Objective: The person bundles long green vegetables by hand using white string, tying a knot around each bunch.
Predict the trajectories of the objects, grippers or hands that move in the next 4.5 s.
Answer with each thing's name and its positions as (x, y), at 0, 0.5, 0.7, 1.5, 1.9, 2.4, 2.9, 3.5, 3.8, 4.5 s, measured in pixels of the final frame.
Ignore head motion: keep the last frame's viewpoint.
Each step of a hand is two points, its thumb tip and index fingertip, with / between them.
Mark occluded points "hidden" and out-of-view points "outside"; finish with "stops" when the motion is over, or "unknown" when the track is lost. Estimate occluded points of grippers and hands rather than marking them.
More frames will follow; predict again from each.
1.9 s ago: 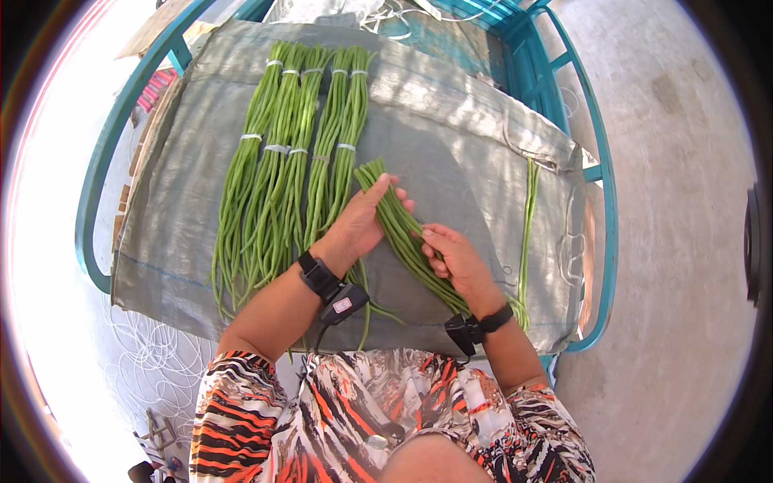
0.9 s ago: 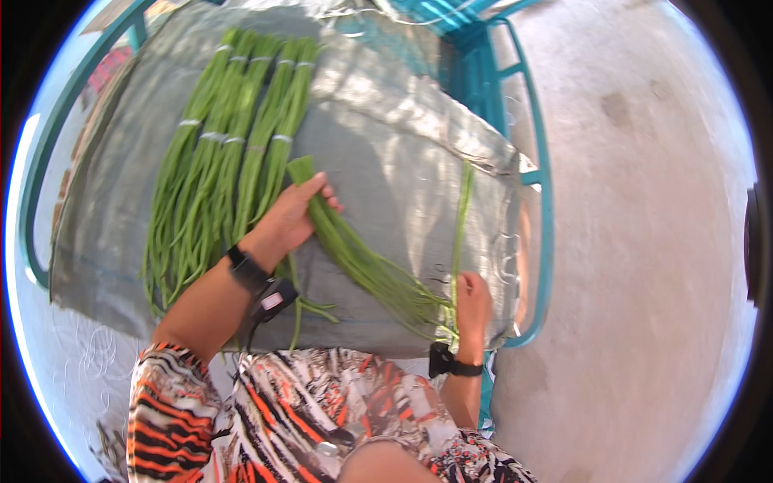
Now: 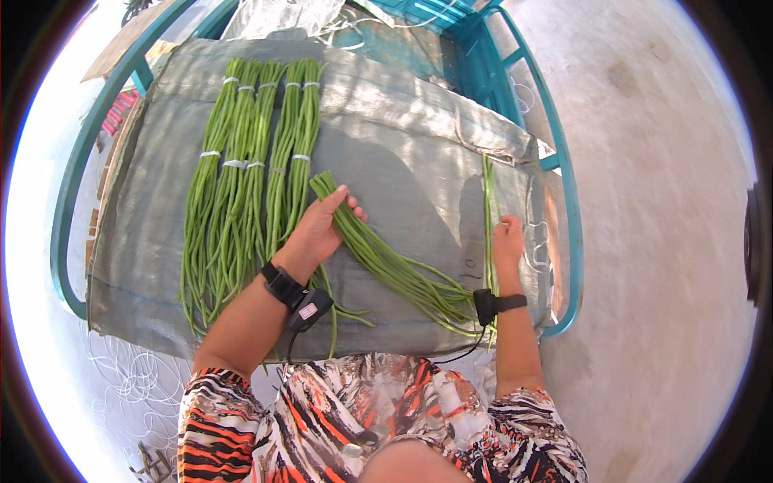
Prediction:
bunch of long green beans: (386, 266) (373, 257) (374, 256) (379, 262) (383, 262) (385, 266) (379, 258) stops
single long green bean: (496, 223) (393, 234) (385, 247) hidden hidden hidden hidden hidden hidden hidden
single long green bean: (487, 239) (487, 239) (487, 239) (487, 239) (487, 239) (480, 226) (416, 242) (377, 241) (375, 241) (393, 232)
left hand: (337, 188)/(341, 197) (338, 185)/(347, 192) (339, 185)/(348, 192) (334, 187)/(339, 201) (335, 185)/(339, 197) (338, 186)/(342, 198) (338, 184)/(345, 196) (324, 178)/(346, 194) (335, 182)/(344, 194) (337, 186)/(346, 194)
right hand: (493, 222)/(494, 221) (408, 236)/(397, 227) (399, 254)/(390, 246) (478, 276)/(479, 278) (497, 251)/(500, 249) (475, 207)/(481, 205) (418, 228)/(409, 225) (382, 234)/(373, 232) (376, 239)/(368, 237) (394, 222)/(389, 216)

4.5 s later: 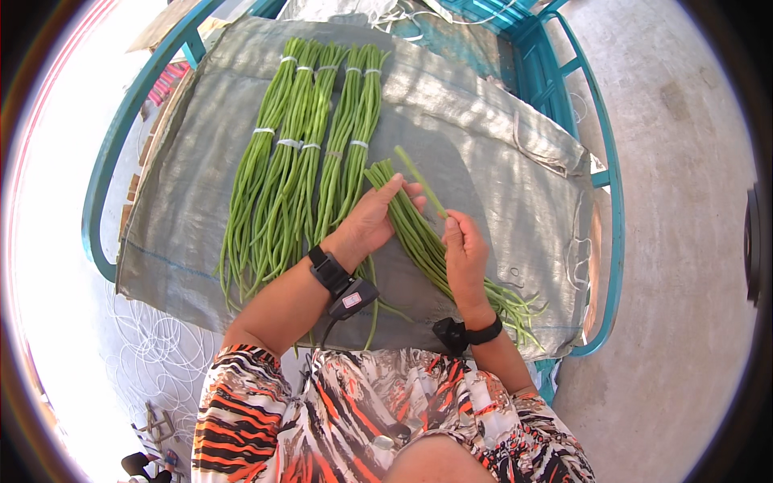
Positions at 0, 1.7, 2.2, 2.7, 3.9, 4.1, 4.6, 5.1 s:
bunch of long green beans: (428, 254) (444, 246) (440, 244) (442, 251) (437, 250) (438, 252) (449, 258) (448, 252)
white string: (579, 260) (579, 260) (579, 260) (583, 258) (409, 159) (415, 172) (426, 194) (408, 189)
left hand: (398, 176)/(407, 185) (399, 166)/(398, 180) (399, 174)/(391, 186) (397, 173)/(392, 188) (413, 189)/(417, 185) (417, 193)/(416, 200) (414, 186)/(400, 191) (401, 188)/(384, 190)
right hand: (453, 221)/(448, 214) (430, 247)/(440, 222) (519, 304)/(529, 285) (569, 284)/(572, 276) (436, 203)/(428, 200) (438, 202)/(431, 199) (430, 199)/(423, 194) (414, 192)/(411, 184)

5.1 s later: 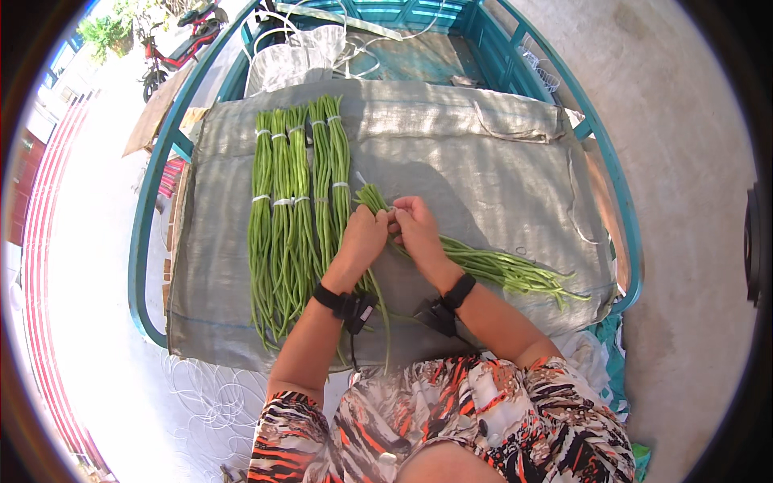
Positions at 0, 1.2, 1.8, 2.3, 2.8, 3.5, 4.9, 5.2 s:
white string: (390, 210) (402, 197) (400, 203) (384, 211) (386, 201) (392, 229) (378, 216) (378, 216)
left hand: (387, 211)/(376, 217) (395, 214)/(401, 210) (393, 209)/(387, 211) (379, 206)/(370, 213) (376, 213)/(371, 210) (386, 214)/(388, 209) (412, 286)/(419, 255) (397, 268)/(399, 263)
right hand: (399, 210)/(395, 205) (396, 210)/(399, 191) (407, 201)/(401, 187) (409, 205)/(404, 195) (401, 217)/(398, 216) (385, 203)/(375, 206) (459, 206)/(456, 188) (527, 208)/(531, 196)

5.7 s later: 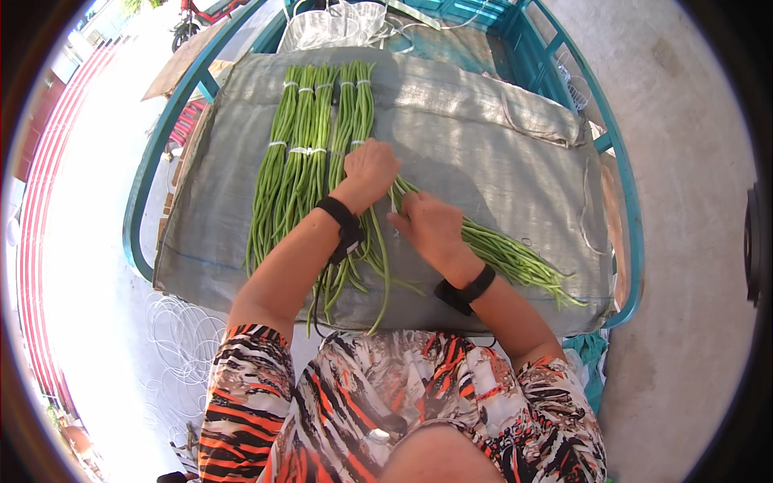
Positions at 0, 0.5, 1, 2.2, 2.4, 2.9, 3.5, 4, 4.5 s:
bunch of long green beans: (466, 234) (466, 234) (466, 234) (452, 229) (444, 227) (443, 225) (436, 239) (450, 242) (457, 245)
white string: (394, 191) (394, 183) (393, 185) (382, 174) stops
white string: (585, 214) (585, 214) (585, 214) (585, 214) (585, 214) (585, 214) (585, 214) (581, 204) (510, 196)
left hand: (397, 161)/(381, 164) (391, 156)/(382, 157) (382, 155)/(378, 157) (415, 236)/(422, 229) (415, 229)/(424, 219) (422, 226)/(430, 219) (434, 216)/(445, 219) (441, 222)/(442, 224) (443, 240)/(454, 224)
right hand: (395, 217)/(410, 211) (398, 209)/(406, 209) (397, 214)/(403, 213) (445, 245)/(458, 213) (437, 239)/(451, 221) (435, 229)/(448, 220) (436, 247)/(445, 228) (575, 230)/(582, 228) (508, 220)/(501, 211)

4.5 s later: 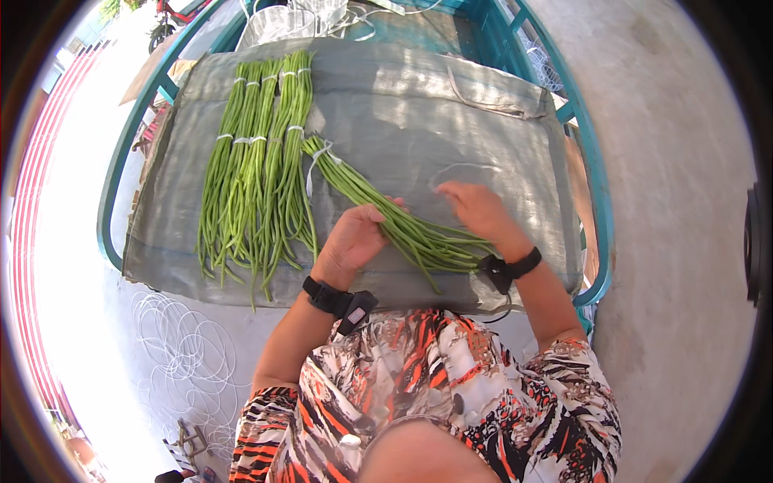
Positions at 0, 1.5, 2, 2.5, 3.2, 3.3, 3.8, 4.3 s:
bunch of long green beans: (393, 220) (370, 220) stops
white string: (453, 168) (425, 178) (419, 178) (420, 181) (425, 177) (425, 178) (397, 204) (386, 208)
left hand: (380, 216)/(394, 200) (391, 224)/(398, 216) (397, 224)/(400, 223) (400, 224)/(404, 221) (398, 223)/(398, 219) (396, 223)/(398, 218) (388, 218)/(387, 224) (377, 215)/(368, 229)
right hand: (455, 194)/(448, 186) (408, 212)/(392, 217) (402, 208)/(394, 207) stops

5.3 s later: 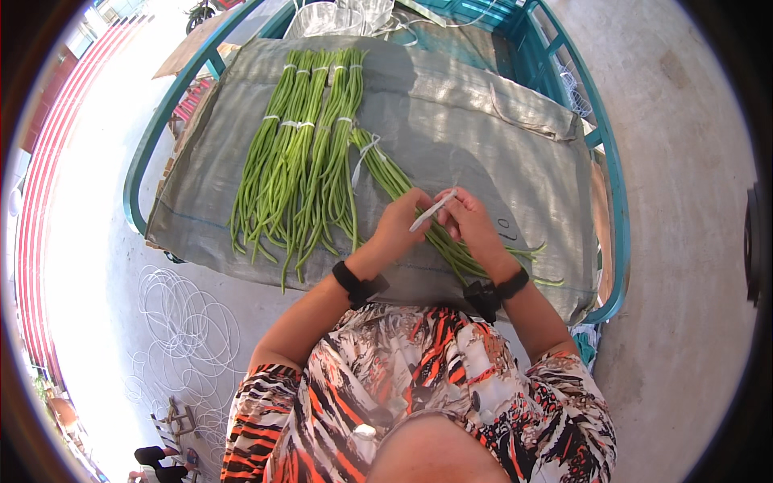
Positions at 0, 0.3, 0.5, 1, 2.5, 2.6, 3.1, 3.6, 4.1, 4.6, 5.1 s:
bunch of long green beans: (431, 225) (431, 225) (431, 225) (431, 225) (431, 225) (431, 225) (431, 225) (431, 225) (407, 214) (409, 199) (406, 209)
white string: (434, 209) (425, 185) (437, 203) (445, 225) (426, 206) (426, 205) (427, 215) (427, 215) hidden hidden hidden
left hand: (430, 216)/(426, 208) (433, 212)/(431, 206) (431, 206)/(433, 206) (427, 214)/(428, 210) (423, 221)/(420, 220) (424, 222)/(421, 221) (419, 229)/(413, 228) (388, 187)/(379, 171) (406, 216)/(408, 194) (389, 213)/(396, 196) (418, 200)/(416, 165)
right hand: (448, 198)/(437, 201) (447, 191)/(436, 197) (457, 192)/(445, 198) (475, 212)/(473, 206) (428, 191)/(428, 190) (427, 192)/(427, 190) (429, 187)/(429, 175) (403, 165)/(409, 149) (375, 175)/(395, 163) (396, 147)/(402, 151) (383, 159)/(402, 154)

